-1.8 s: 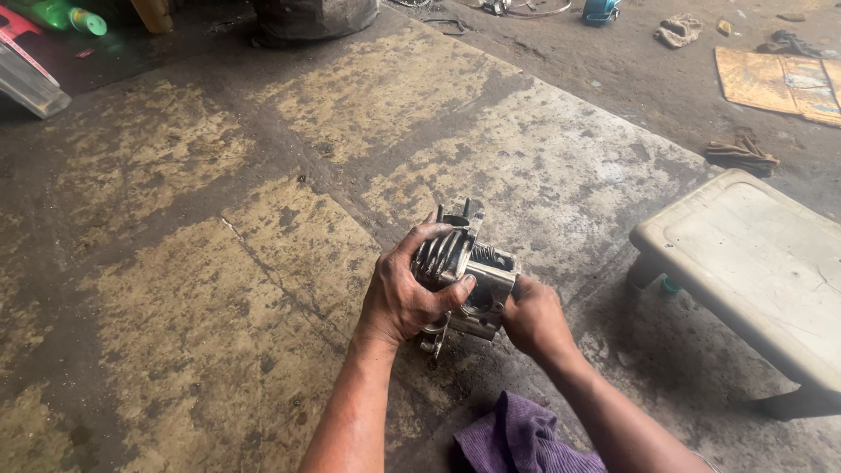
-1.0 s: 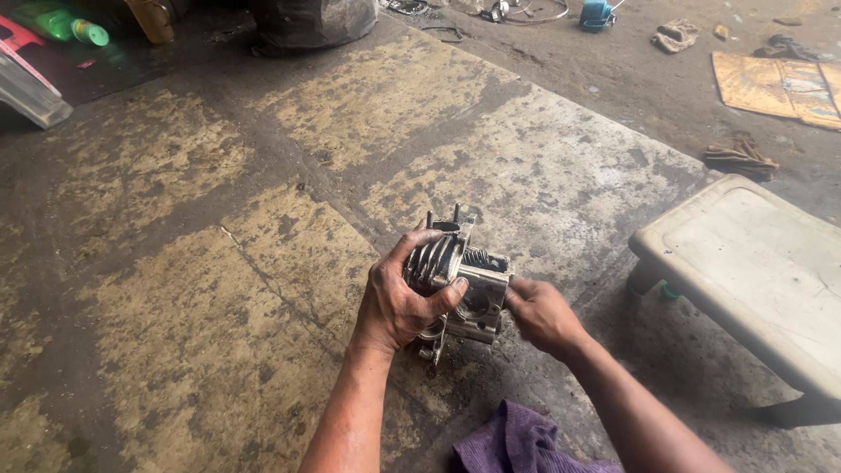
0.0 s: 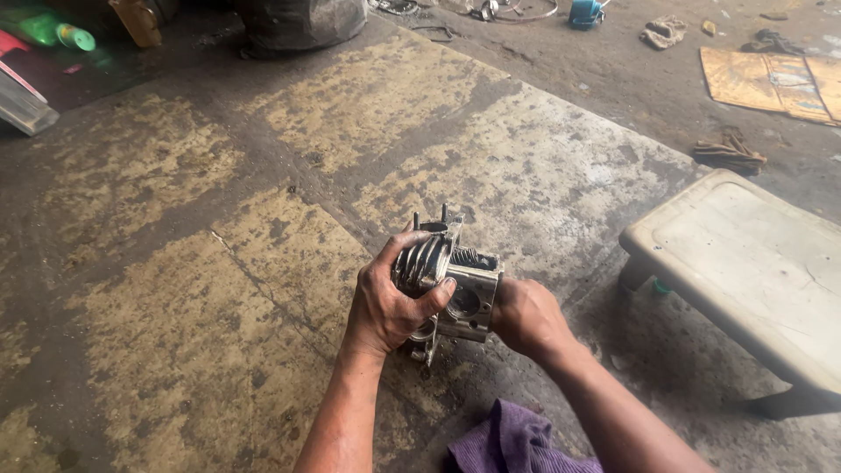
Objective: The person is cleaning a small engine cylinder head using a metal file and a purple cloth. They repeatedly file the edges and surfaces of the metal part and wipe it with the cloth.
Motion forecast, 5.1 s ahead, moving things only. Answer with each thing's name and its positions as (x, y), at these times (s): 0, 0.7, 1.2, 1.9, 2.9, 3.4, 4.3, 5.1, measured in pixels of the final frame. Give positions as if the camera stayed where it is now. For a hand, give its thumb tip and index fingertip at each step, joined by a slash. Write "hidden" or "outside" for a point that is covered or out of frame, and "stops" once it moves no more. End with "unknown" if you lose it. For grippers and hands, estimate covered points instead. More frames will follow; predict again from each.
finned metal engine cylinder head: (445, 285) (445, 283) (402, 262) (444, 290) (429, 286) (431, 281) stops
dark flat metal file: hidden (498, 294) (507, 306) (522, 324) (496, 298) (495, 293) (492, 283) (490, 288)
left hand: (452, 284)/(429, 237) (452, 283)/(425, 241) (405, 268)/(374, 236) (450, 293)/(423, 245) (429, 284)/(406, 245) (432, 278)/(407, 237) stops
right hand: (497, 294)/(504, 311) (491, 297)/(486, 306) (447, 397)/(464, 364) (539, 336)/(527, 331) (496, 300)/(494, 300) (488, 283)/(490, 293) (496, 282)/(495, 292) (491, 284)/(482, 286)

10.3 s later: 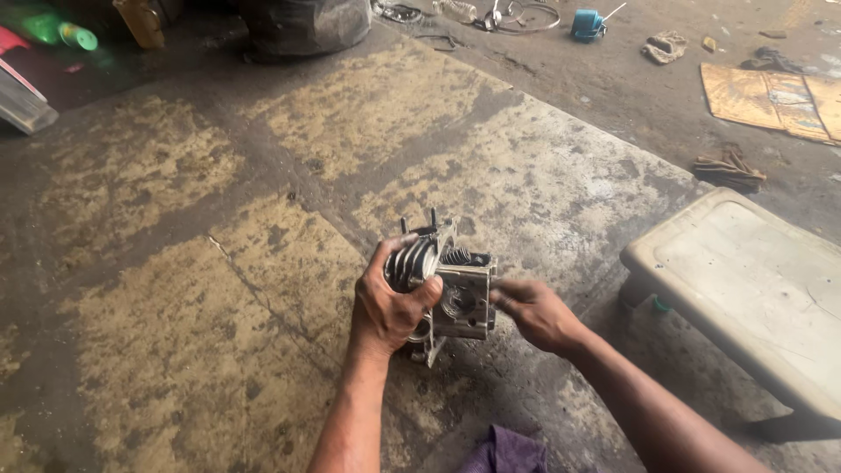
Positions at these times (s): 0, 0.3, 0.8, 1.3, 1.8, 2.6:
finned metal engine cylinder head: (439, 289) (438, 286) (458, 331) (448, 329) (435, 309) (456, 313)
dark flat metal file: (494, 297) (490, 305) (511, 356) (506, 345) (526, 341) (507, 342)
left hand: (440, 275)/(415, 238) (434, 275)/(413, 242) (435, 278)/(398, 249) (441, 318)/(413, 259) (412, 288)/(402, 262) (448, 298)/(442, 259)
right hand: (492, 287)/(477, 286) (486, 301)/(473, 297) (491, 331)/(474, 337) (517, 342)/(514, 349) (538, 338)/(534, 350) (516, 344)/(523, 372)

